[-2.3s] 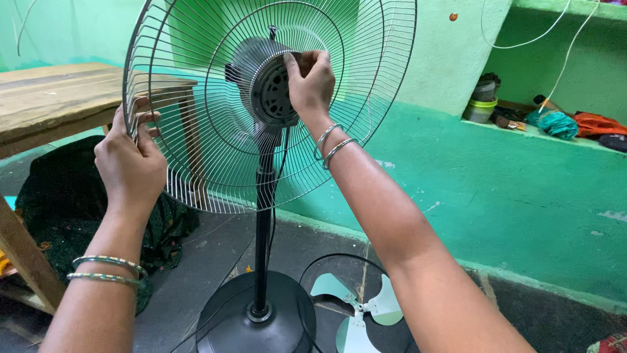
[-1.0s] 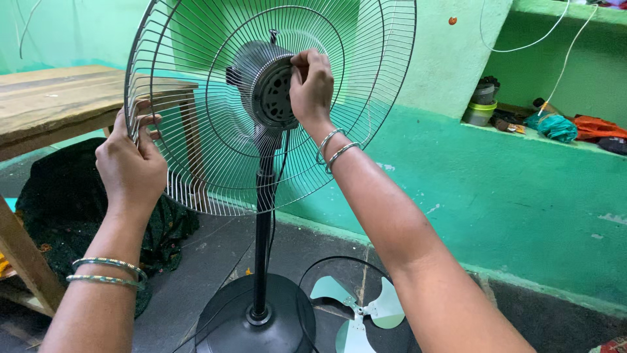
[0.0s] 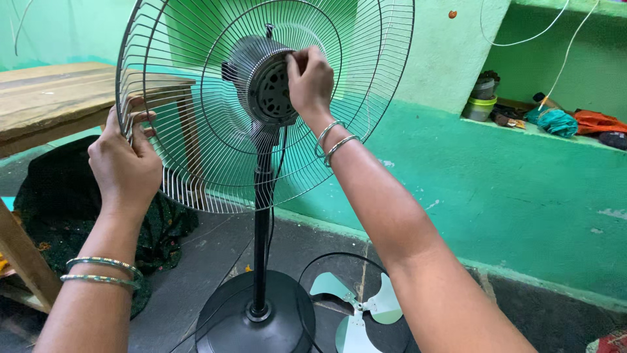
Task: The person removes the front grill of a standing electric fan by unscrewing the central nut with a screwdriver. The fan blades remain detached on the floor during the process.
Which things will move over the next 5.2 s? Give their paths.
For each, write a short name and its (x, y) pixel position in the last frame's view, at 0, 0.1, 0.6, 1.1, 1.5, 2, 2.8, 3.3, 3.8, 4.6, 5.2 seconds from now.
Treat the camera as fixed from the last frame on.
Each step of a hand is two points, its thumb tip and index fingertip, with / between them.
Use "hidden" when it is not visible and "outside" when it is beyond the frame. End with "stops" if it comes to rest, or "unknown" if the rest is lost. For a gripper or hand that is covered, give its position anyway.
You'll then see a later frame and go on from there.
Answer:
small metal screw: (292, 56) (290, 58) (292, 59) (288, 66) (290, 84) (218, 248) hidden hidden hidden hidden hidden
small metal screw: hidden hidden hidden hidden hidden hidden (262, 97) (254, 91) stops
left hand: (137, 126)/(139, 101) (133, 125)/(136, 100) (135, 124)/(140, 100) (136, 124)/(141, 106) (134, 128)/(139, 115) (197, 238)/(221, 231) (193, 217)/(175, 217) (161, 153)/(163, 173) (163, 152)/(167, 179) stops
right hand: (289, 57)/(296, 60) (289, 56)/(294, 54) (290, 59)/(296, 55) (289, 69)/(292, 67) (290, 87)/(295, 85) (221, 249)/(227, 241) (261, 97)/(266, 95) (253, 91)/(260, 90) (256, 87)/(258, 76) (254, 93)/(257, 80) (255, 95)/(260, 84)

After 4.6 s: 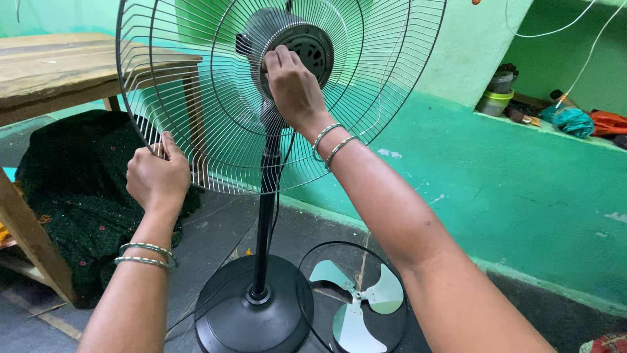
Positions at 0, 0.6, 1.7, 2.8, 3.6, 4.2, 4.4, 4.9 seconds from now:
rear wire fan grill: (282, 51) (282, 52) (282, 53) (283, 52) (283, 52) (278, 87) stops
small metal screw: (265, 68) (266, 71) (262, 69) (266, 71) (264, 69) (266, 243) (280, 298) (299, 347)
left hand: (169, 133)/(168, 161) (169, 136)/(170, 164) (169, 139)/(168, 161) (170, 139)/(169, 166) (170, 138)/(168, 166) (233, 231)/(227, 241) (272, 287)/(273, 290) (302, 351)/(288, 334)
right hand: (266, 73)/(270, 59) (267, 75)/(274, 63) (271, 78)/(263, 62) (266, 74)/(277, 74) (275, 74)/(266, 60) (270, 248)/(270, 241) (274, 309)/(272, 299) (303, 351)/(297, 345)

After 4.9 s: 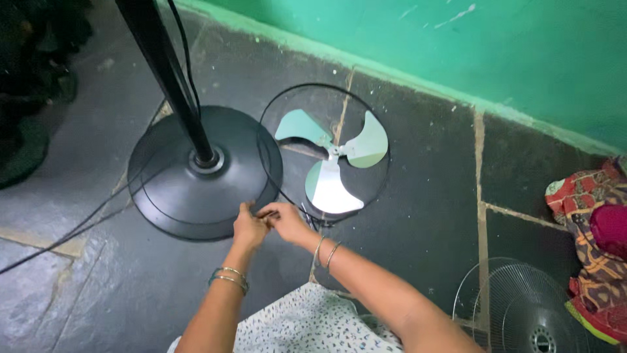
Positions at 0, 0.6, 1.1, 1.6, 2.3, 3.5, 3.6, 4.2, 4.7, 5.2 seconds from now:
left hand: (268, 219)/(250, 203) (271, 244)/(270, 223) (270, 245)/(269, 225) (264, 245)/(260, 224) (76, 142)/outside unknown
right hand: (269, 220)/(260, 215) (295, 227)/(296, 227) (297, 227)/(296, 224) (301, 224)/(298, 221) (245, 168)/(243, 151) unknown

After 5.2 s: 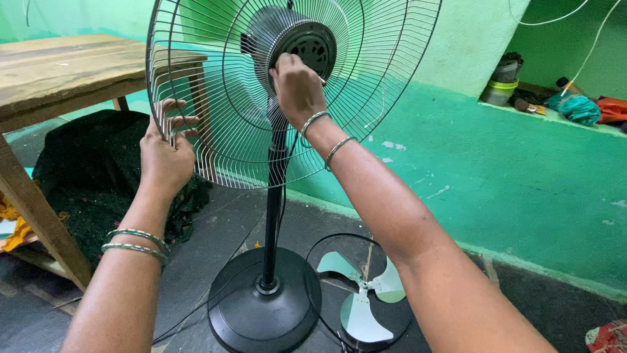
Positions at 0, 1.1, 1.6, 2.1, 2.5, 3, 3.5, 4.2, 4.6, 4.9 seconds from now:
left hand: (178, 139)/(179, 105) (176, 139)/(175, 104) (178, 138)/(176, 104) (175, 142)/(176, 106) (176, 136)/(176, 102) (170, 133)/(173, 104) stops
right hand: (270, 68)/(280, 67) (271, 64)/(267, 78) (273, 74)/(281, 77) (273, 64)/(281, 74) (270, 65)/(270, 77) (270, 66)/(276, 65) (266, 69)/(277, 69) (266, 66)/(271, 65) (265, 71)/(276, 69) (272, 72)/(271, 59)

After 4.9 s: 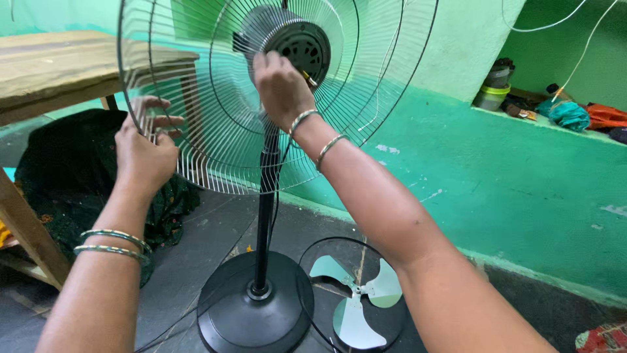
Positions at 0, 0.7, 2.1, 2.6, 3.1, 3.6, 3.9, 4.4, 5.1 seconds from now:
right hand: (266, 75)/(265, 61) (267, 77)/(267, 68) (265, 78)/(264, 71) (270, 76)/(266, 67) (262, 71)/(270, 85) (258, 73)/(269, 68) (270, 74)/(268, 66) (260, 70)/(268, 81) (258, 73)/(267, 94)

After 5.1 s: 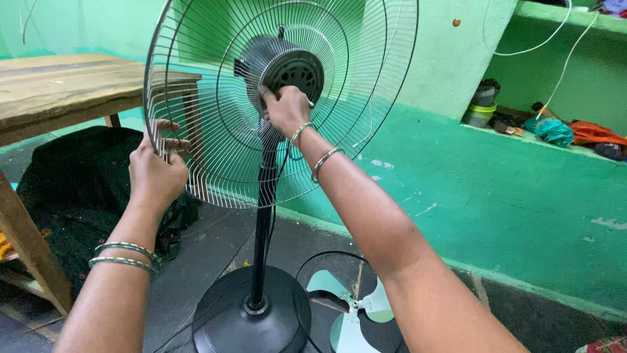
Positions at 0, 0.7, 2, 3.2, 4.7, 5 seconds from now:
small metal screw: (263, 91) (267, 90) (271, 93) (308, 260) hidden hidden
left hand: (168, 158)/(173, 131) (171, 155)/(173, 129) (170, 158)/(173, 131) (204, 176)/(168, 166) outside outside
right hand: (261, 89)/(269, 109) (266, 87)/(275, 101) (270, 95)/(278, 91) (306, 257)/(303, 264) outside outside

